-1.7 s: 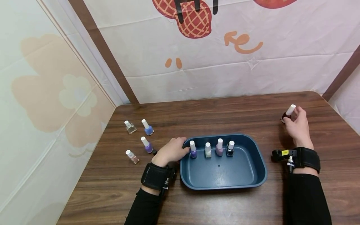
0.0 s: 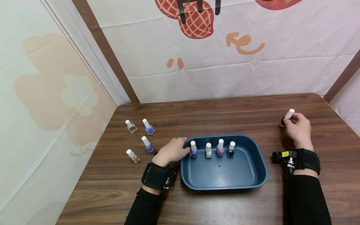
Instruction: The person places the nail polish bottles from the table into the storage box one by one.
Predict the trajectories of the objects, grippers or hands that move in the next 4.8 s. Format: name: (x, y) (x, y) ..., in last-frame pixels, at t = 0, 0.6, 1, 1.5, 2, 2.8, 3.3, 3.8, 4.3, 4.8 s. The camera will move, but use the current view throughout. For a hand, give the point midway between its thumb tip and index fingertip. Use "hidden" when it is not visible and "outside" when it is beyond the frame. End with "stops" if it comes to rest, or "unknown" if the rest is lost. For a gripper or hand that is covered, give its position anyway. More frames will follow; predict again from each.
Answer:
dark red nail polish bottle with white cap: (287, 118) (287, 118) (286, 116) (282, 115) (279, 111) (276, 107) (273, 105) (268, 107) (265, 109) (263, 111)
right hand: (278, 117) (278, 116) (277, 114) (272, 114) (270, 110) (268, 105) (263, 105) (259, 108) (256, 109) (253, 112)

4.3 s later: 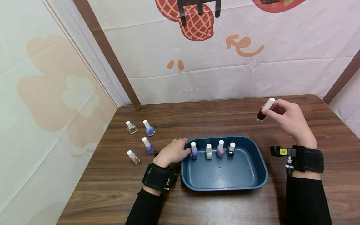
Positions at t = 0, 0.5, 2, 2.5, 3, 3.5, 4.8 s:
dark red nail polish bottle with white cap: (265, 110) (262, 112) (253, 124) (251, 127) (250, 129) (249, 131) (240, 142)
right hand: (256, 111) (252, 113) (242, 125) (241, 127) (240, 129) (239, 131) (231, 137)

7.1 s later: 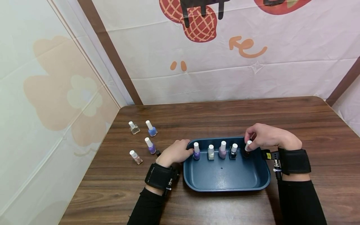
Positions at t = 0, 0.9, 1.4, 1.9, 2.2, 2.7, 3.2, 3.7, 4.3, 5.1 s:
green nail polish bottle with black cap: hidden hidden hidden (160, 158) (160, 158) (160, 158) (160, 158) (161, 159) (163, 158) (169, 150)
left hand: (185, 147) (185, 149) (185, 148) (167, 141) (153, 143) (152, 151) (151, 157) (152, 159) (154, 158) (161, 150)
right hand: (239, 147) (244, 136) (244, 139) stops

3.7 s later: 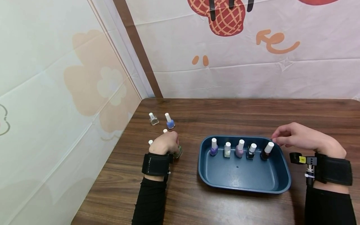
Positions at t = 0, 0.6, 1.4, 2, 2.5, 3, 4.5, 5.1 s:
green nail polish bottle with black cap: (178, 151) (179, 151) (187, 144) (192, 143) (200, 148) (206, 155) (206, 166) (209, 168)
left hand: (169, 151) (171, 150) (179, 143) (184, 142) (192, 148) (198, 155) (200, 161) (204, 162)

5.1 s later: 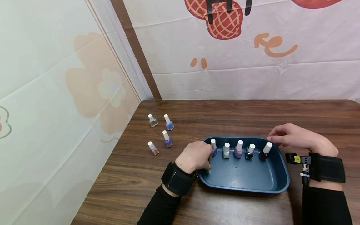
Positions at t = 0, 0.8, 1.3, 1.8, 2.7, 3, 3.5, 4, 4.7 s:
left hand: (201, 164) (200, 168) (202, 164) (203, 163) (203, 162) (203, 162) (203, 158) (183, 139) (155, 132)

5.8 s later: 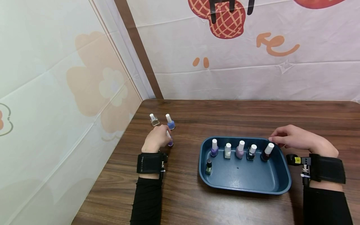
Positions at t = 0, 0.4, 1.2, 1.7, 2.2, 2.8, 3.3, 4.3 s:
purple nail polish bottle with white cap: (170, 139) (169, 139) (171, 138) (172, 138) (180, 140) (183, 140) (184, 141) (192, 138)
left hand: (163, 137) (159, 138) (162, 136) (164, 137) (172, 139) (176, 140) (177, 140) (184, 137)

